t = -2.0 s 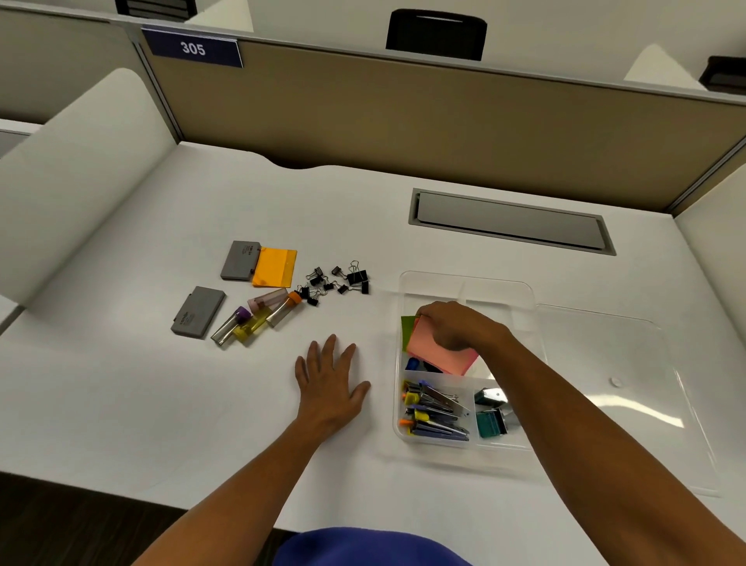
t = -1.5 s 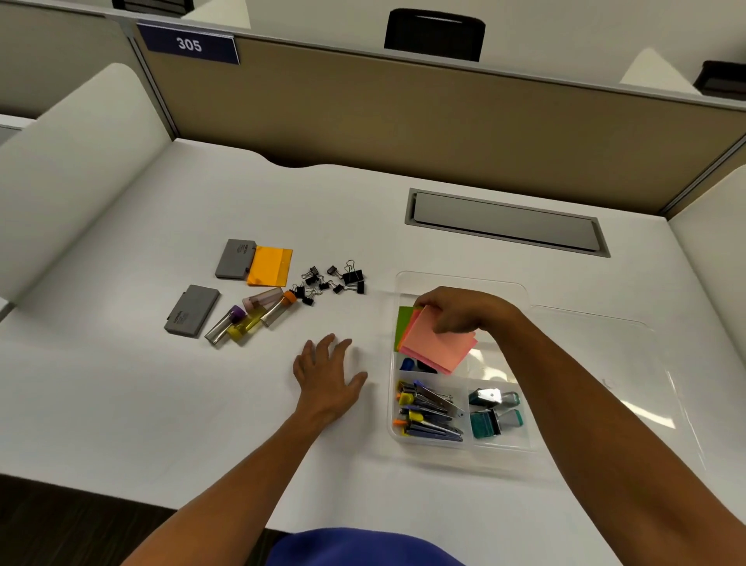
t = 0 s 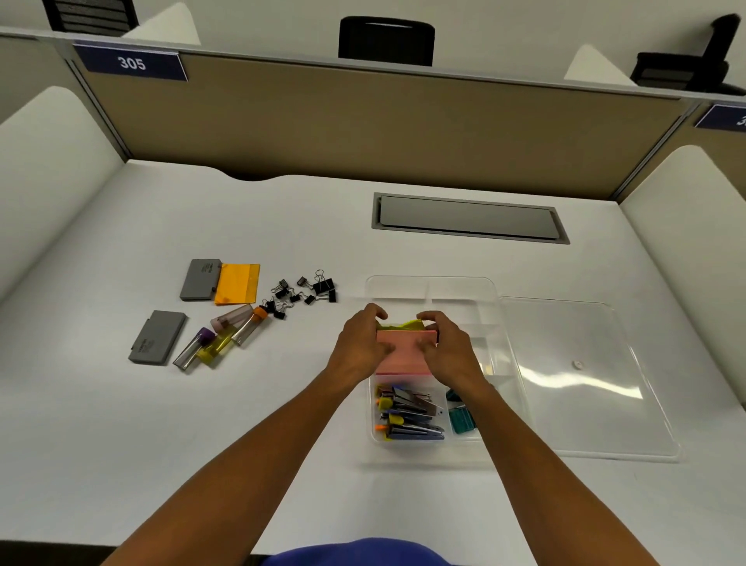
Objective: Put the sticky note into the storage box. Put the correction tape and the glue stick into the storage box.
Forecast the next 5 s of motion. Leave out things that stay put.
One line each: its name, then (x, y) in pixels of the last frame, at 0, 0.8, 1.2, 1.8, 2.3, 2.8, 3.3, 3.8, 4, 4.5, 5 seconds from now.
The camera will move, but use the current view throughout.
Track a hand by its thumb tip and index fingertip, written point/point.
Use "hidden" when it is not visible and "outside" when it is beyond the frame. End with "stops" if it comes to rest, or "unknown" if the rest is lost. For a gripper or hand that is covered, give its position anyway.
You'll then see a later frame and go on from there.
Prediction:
orange sticky note pad: (237, 282) (237, 282) (237, 282) (238, 271) (239, 274) (233, 287) (234, 266) (361, 267) (411, 311) (391, 360) (391, 360)
flat gray case: (157, 337) (157, 337) (157, 337) (157, 337) (157, 337) (157, 337) (164, 329) (178, 300) (226, 301) (336, 311) (455, 335)
left hand: (393, 343)/(386, 320) (370, 329)/(367, 313) (302, 300)/(283, 275) (247, 286)/(221, 270) (245, 292)/(227, 274) (216, 298)/(204, 272) (187, 334)/(152, 317) (194, 309)/(163, 292) (246, 308)/(212, 283) (352, 333)/(331, 295) (457, 360)/(455, 315)
right hand: (421, 337)/(419, 315) (410, 328)/(402, 312) (316, 296)/(310, 283) (249, 289)/(248, 258) (251, 288)/(248, 261) (239, 295)/(255, 266) (255, 265)/(257, 255) (373, 273)/(375, 261) (425, 318)/(434, 303) (439, 359)/(431, 339) (506, 347)/(498, 335)

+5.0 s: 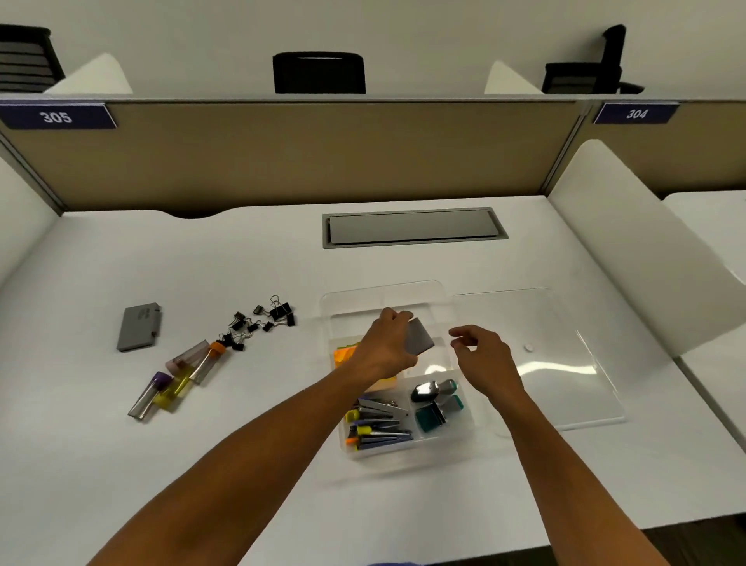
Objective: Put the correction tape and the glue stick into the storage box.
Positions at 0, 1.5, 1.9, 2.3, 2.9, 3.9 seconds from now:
flat gray case: (414, 337) (441, 357) stops
flat gray case: (139, 327) (139, 327) (139, 327) (139, 327) (146, 316) (287, 319)
clear tube with purple cap: (149, 396) (149, 396) (149, 396) (149, 396) (157, 379) (189, 329)
left hand: (416, 360)/(410, 318) (258, 361)/(260, 350) (154, 389)/(151, 375) (160, 379)/(146, 375) (158, 384)/(150, 379) (195, 334)/(207, 320)
right hand: (458, 341)/(450, 331) (315, 322)/(306, 318) (219, 323)/(215, 308) (164, 325)/(167, 305) (125, 337)/(136, 309) (277, 330)/(281, 291)

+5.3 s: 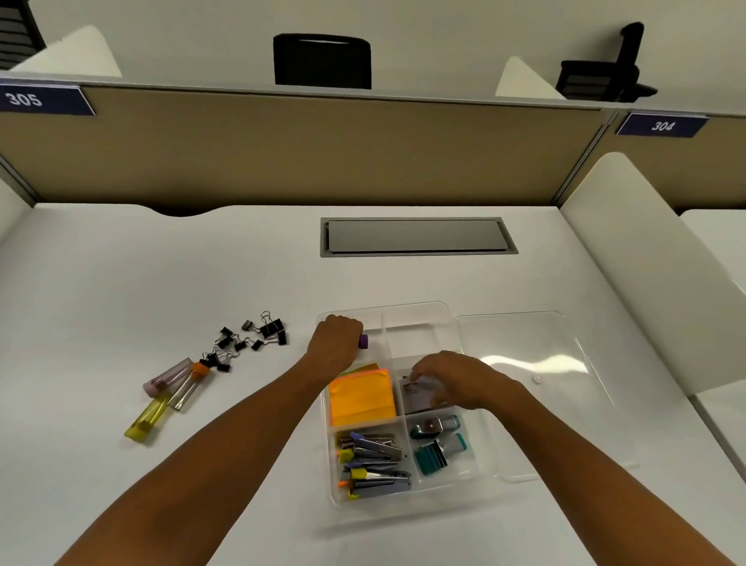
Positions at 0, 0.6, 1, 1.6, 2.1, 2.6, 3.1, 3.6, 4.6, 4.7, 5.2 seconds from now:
yellow tube: (148, 417) (148, 417) (148, 417) (158, 407) (157, 412) (172, 387) (298, 348) (328, 331) (357, 353) (357, 354) (346, 363)
clear tube with orange cap: (189, 385) (189, 385) (189, 385) (189, 385) (187, 392) (201, 348) (359, 304) (377, 309) (377, 312) (370, 320) (357, 330)
left hand: (351, 347)/(354, 338) (346, 335)/(352, 313) (226, 370)/(233, 347) (168, 416)/(134, 399) (159, 421)/(149, 418) (181, 392)/(176, 385) (304, 354)/(293, 342) (337, 343)/(327, 322) (351, 353)/(352, 342) (351, 354)/(351, 342) (337, 345)/(342, 335)
right hand: (432, 402)/(413, 378) (444, 345)/(426, 352) (335, 354)/(312, 358) (198, 383)/(170, 364) (188, 398)/(183, 379) (198, 351)/(210, 347) (350, 310)/(356, 305) (369, 316)/(379, 300) (377, 318)/(378, 303) (371, 321)/(376, 307) (364, 334)/(364, 319)

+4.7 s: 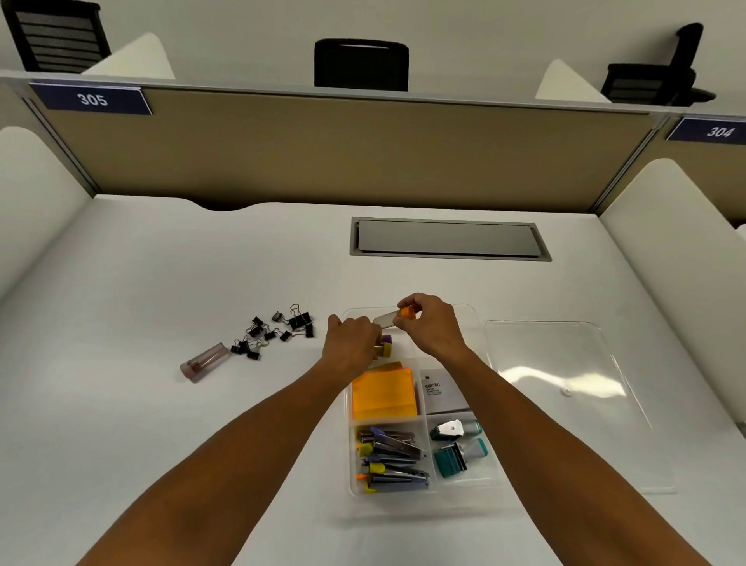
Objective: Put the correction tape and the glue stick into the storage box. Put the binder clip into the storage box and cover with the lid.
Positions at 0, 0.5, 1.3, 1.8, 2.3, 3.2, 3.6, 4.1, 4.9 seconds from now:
yellow tube: (380, 350) (366, 358) stops
clear tube with orange cap: (394, 317) (381, 327) (374, 330) stops
pale pink tube: (205, 362) (205, 362) (205, 362) (205, 362) (199, 364) (361, 302) (372, 339) (377, 352) (377, 352)
left hand: (374, 351)/(374, 339) (361, 341)/(366, 331) (254, 381)/(250, 369) (216, 414)/(204, 399) (212, 402)/(205, 392) (280, 356)/(259, 326) (277, 348)/(267, 325) (271, 347)/(259, 349) (265, 344)/(253, 349)
right hand: (395, 319)/(401, 305) (388, 332)/(388, 317) (321, 326)/(315, 317) (237, 352)/(228, 339) (191, 365)/(197, 364) (347, 307)/(353, 285) (377, 329)/(378, 325) (334, 296)/(337, 281) (274, 348)/(280, 316)

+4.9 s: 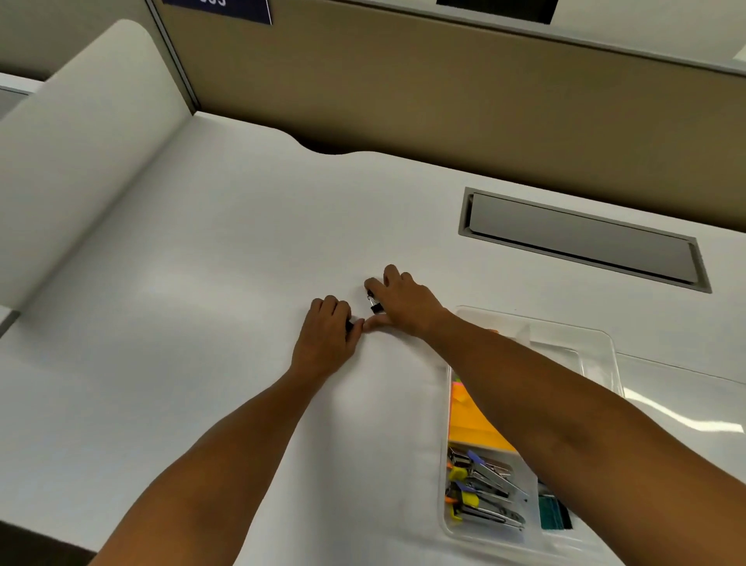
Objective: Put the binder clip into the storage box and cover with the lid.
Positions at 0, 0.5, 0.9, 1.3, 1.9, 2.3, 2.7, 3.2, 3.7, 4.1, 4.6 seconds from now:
bunch of black binder clips: (377, 303) (382, 309) (394, 304) (452, 295) (583, 351) (569, 358) (556, 367) stops
bunch of small black binder clips: (349, 324) (354, 323) (339, 305) (367, 302) (531, 345) (543, 356) (536, 364) stops
black binder clip: hidden hidden (392, 328) (392, 328) (392, 328) (392, 328) (392, 328) (391, 326) (390, 324) (389, 322) (402, 308)
small black binder clip: hidden hidden hidden (387, 340) (387, 340) (387, 340) (387, 340) (387, 340) (389, 336) (391, 334) (407, 316)
left hand: (356, 321)/(342, 324) (362, 327)/(343, 332) (356, 300)/(337, 307) (378, 273)/(371, 306) (558, 312)/(543, 339) (563, 337)/(568, 349) (541, 322)/(548, 313) (434, 302)/(437, 288) (381, 330)/(383, 309) (380, 337)/(371, 338) (403, 325)/(402, 312)
right hand: (364, 328)/(374, 292) (386, 307)/(385, 300) (385, 292)/(384, 299) (444, 280)/(446, 285) (579, 339)/(578, 344) (577, 354)/(575, 354) (588, 333)/(576, 317) (470, 307)/(467, 291) (410, 349)/(402, 337) (414, 355)/(399, 339) (420, 332)/(416, 323)

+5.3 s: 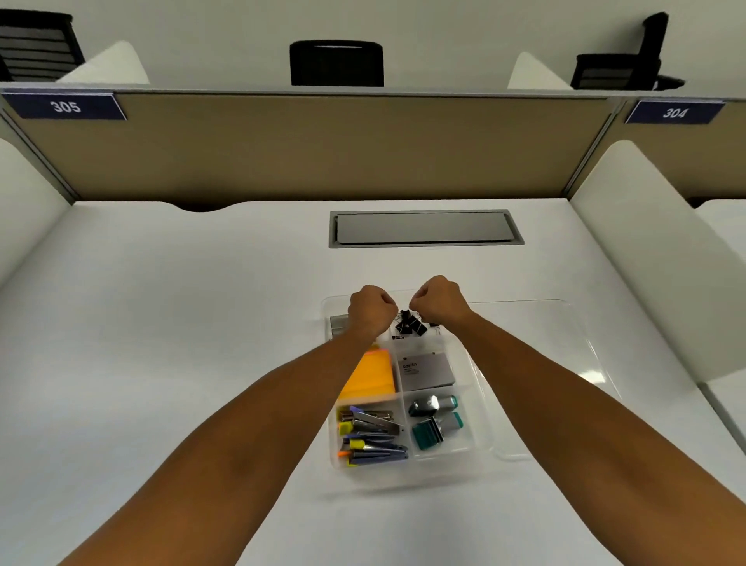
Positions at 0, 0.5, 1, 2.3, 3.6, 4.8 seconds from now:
clear plastic lid: (545, 370) (545, 370) (545, 370) (546, 378) (398, 361) (397, 375)
left hand: (390, 311)/(393, 310) (370, 299)/(373, 301) (404, 309)/(406, 310) (531, 388)/(522, 372) (350, 325)/(350, 321) (336, 349)/(327, 335)
right hand: (420, 308)/(423, 308) (408, 308)/(410, 290) (463, 306)/(476, 289) (570, 357)/(604, 361) (407, 345)/(432, 318) (425, 379)/(450, 355)

